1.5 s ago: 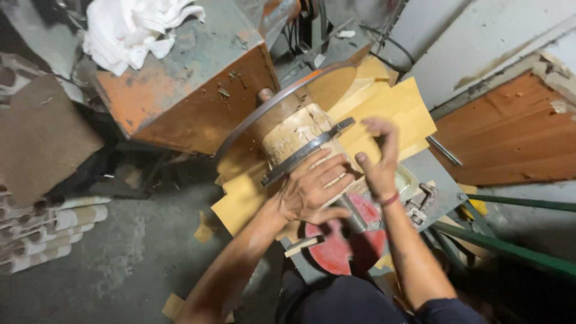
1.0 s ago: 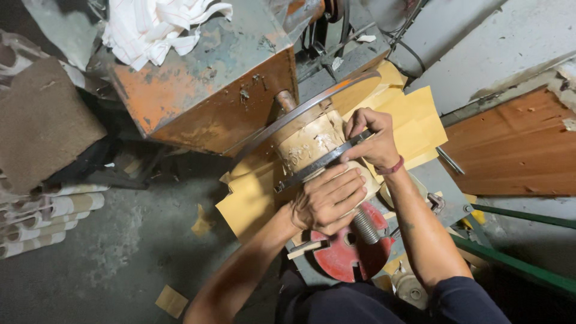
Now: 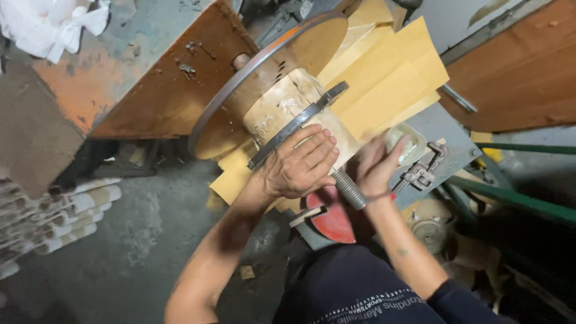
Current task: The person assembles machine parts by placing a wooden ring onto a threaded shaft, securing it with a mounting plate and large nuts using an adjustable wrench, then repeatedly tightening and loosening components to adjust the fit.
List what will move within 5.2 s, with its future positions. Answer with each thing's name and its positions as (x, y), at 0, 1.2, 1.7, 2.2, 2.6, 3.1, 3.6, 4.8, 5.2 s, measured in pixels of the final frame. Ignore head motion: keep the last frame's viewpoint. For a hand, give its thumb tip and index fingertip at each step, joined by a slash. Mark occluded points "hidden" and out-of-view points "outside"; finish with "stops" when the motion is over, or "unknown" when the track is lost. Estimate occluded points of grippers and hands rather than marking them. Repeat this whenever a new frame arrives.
wooden ring block: (322, 147) (336, 150) (311, 139) (316, 142) (313, 147) (323, 145) (311, 151) (323, 149) (320, 149)
left hand: (334, 183)/(333, 151) (338, 185)/(336, 156) (323, 163)/(324, 148) (310, 190)/(305, 182) (335, 161)/(348, 135) (344, 159)/(340, 142) (341, 160)/(333, 151) (341, 154)/(336, 146) (339, 153)/(333, 147)
right hand: (352, 154)/(361, 145) (356, 145)/(340, 133) (335, 177)/(338, 109) (329, 165)/(332, 111) (333, 163)/(335, 119) (342, 151)/(328, 118) (363, 139)/(377, 118) (359, 111)/(321, 118) (333, 103)/(322, 118)

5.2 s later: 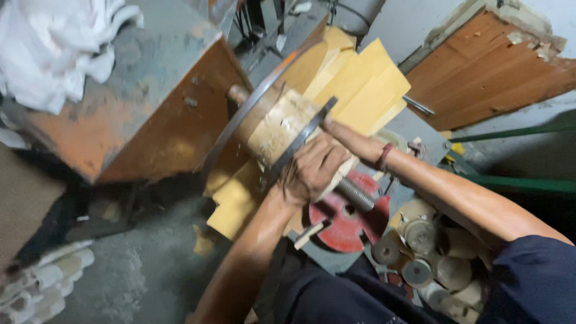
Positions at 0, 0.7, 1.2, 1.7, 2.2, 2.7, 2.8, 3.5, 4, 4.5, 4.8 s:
wooden ring block: (324, 162) (333, 177) (321, 177) (315, 176) (317, 179) (325, 183) (327, 180) (351, 169) (351, 167) (364, 158) (359, 152)
red slotted mounting plate: (348, 212) (350, 206) (341, 201) (373, 208) (388, 193) (359, 196) (356, 196) (328, 189) (328, 189) (335, 190) (335, 185)
left hand: (346, 158)/(341, 153) (348, 159)/(344, 158) (342, 161)/(337, 161) (343, 162)/(334, 162) (343, 162)/(333, 163) (343, 169)/(342, 167) (343, 167)/(344, 165) (349, 166)/(349, 164) (351, 167)/(350, 164) (355, 170)/(346, 163) (351, 170)/(339, 162)
right hand: (325, 121)/(316, 138) (368, 231)/(360, 229) (370, 222)/(365, 225) (402, 233)/(393, 230) (401, 205)/(391, 204) (350, 189)/(347, 179) (347, 190)/(343, 182) (340, 184)/(333, 159) (335, 186)/(345, 159) (337, 188)/(345, 160) (338, 184)/(340, 158)

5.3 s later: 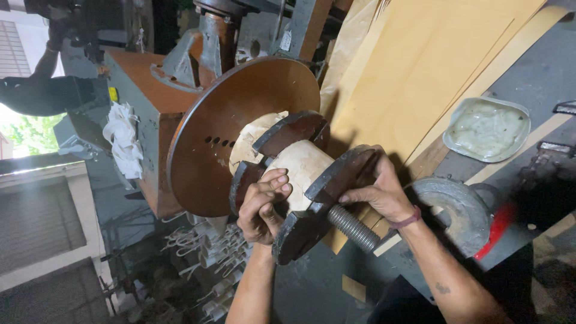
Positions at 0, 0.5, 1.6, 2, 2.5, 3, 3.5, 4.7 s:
wooden ring block: (297, 176) (292, 172) (279, 209) (278, 206) (280, 202) (284, 213) (286, 210) (275, 210)
red slotted mounting plate: (324, 205) (318, 199) (284, 233) stops
thick grey spacer disc: (445, 217) (445, 217) (415, 247) (317, 252) (313, 226) (302, 239) stops
wide metal spacer ring: hidden hidden hidden hidden hidden (419, 228) (419, 228) (363, 243)
left hand: (268, 209)/(271, 193) (265, 206)/(273, 190) (287, 191)/(276, 193) (283, 187)/(275, 190) (287, 190)/(278, 191) (283, 187)/(276, 189) (291, 190)/(280, 189) (276, 191)/(274, 193)
right hand: (343, 198)/(353, 155) (322, 236)/(350, 204) (434, 256)/(447, 231) (347, 263)/(364, 236) (342, 241)/(365, 196) (462, 202)/(479, 185) (364, 231)/(377, 212) (373, 240)/(401, 202)

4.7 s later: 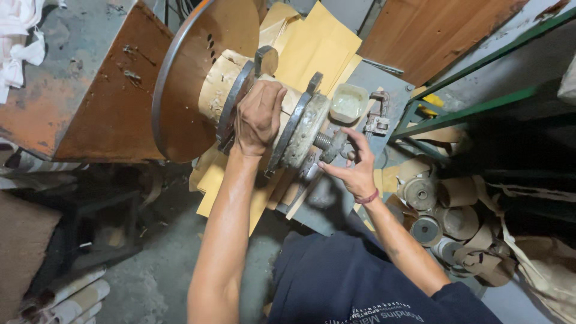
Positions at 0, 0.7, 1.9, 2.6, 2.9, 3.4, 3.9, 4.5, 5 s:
wide metal spacer ring: (334, 146) (321, 136) stops
small metal spacer ring: (347, 151) (347, 151) (338, 140) (333, 140) (330, 141) stops
large hex nut: hidden hidden hidden hidden hidden (335, 177) (341, 156) (338, 146) (340, 149)
right hand: (322, 164)/(343, 129) (347, 144)/(356, 132) (329, 157)/(342, 130) (269, 201)/(274, 178) (275, 200)/(279, 177) (332, 186)/(337, 166) (334, 167)/(345, 146) (333, 145)/(336, 142) (337, 145)/(335, 144)

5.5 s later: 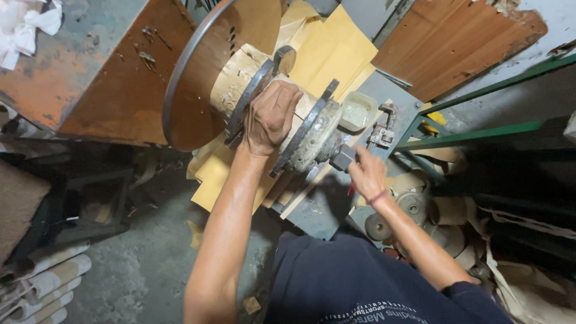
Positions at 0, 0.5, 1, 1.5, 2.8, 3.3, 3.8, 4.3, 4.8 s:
wooden ring block: (286, 112) (277, 119) (281, 109) (279, 115) (298, 90) (313, 87) stops
large hex nut: (343, 157) (335, 161) (339, 151) (339, 154) (334, 160) (339, 166) (337, 168) (356, 156) (356, 156)
left hand: (297, 93)/(295, 91) (291, 97)/(290, 97) (294, 90)/(291, 88) (298, 91)/(294, 91) (301, 93)/(293, 89) (316, 99)/(302, 98) (315, 104)/(299, 99) (320, 106)/(303, 101) (317, 109)/(300, 104)
right hand: (350, 153)/(351, 154) (330, 185)/(348, 143) (322, 179)/(343, 141) (327, 168)/(345, 140) (330, 178)/(347, 140) (334, 182)/(342, 152) (321, 178)/(345, 157) (327, 102)/(329, 92) (322, 109)/(326, 101)

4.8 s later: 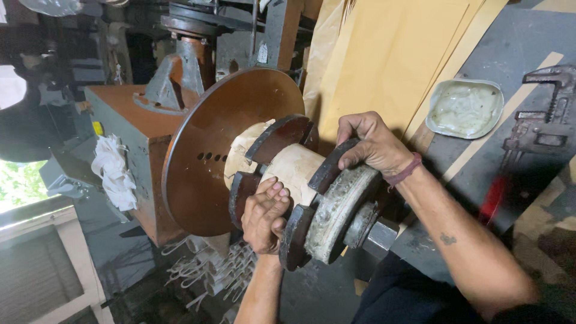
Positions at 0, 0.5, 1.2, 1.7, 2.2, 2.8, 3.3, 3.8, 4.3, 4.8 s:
wooden ring block: (290, 178) (289, 177) (283, 185) (275, 211) (286, 214) (281, 213) (273, 209) (273, 221) (304, 192) (300, 199)
red slotted mounting plate: (315, 200) (314, 200) (315, 220) stops
large hex nut: (381, 237) (381, 237) (381, 237) (381, 219) (400, 227) (398, 213) (381, 209) (380, 212) (391, 229) (391, 229)
left hand: (283, 223)/(286, 199) (283, 223)/(286, 199) (280, 220)/(286, 199) (291, 200)/(283, 200) (304, 203)/(295, 206) (296, 201)/(286, 204) (296, 203)/(285, 205) (284, 225)/(276, 211) (291, 207)/(274, 209) (295, 229)/(284, 222)
right hand: (336, 168)/(344, 150) (335, 171)/(345, 151) (359, 161)/(366, 131) (393, 230)/(395, 192) (405, 239)/(418, 198) (399, 221)/(407, 185) (385, 220)/(407, 176) (386, 220)/(406, 172) (324, 193)/(330, 136) (324, 208)/(321, 136)

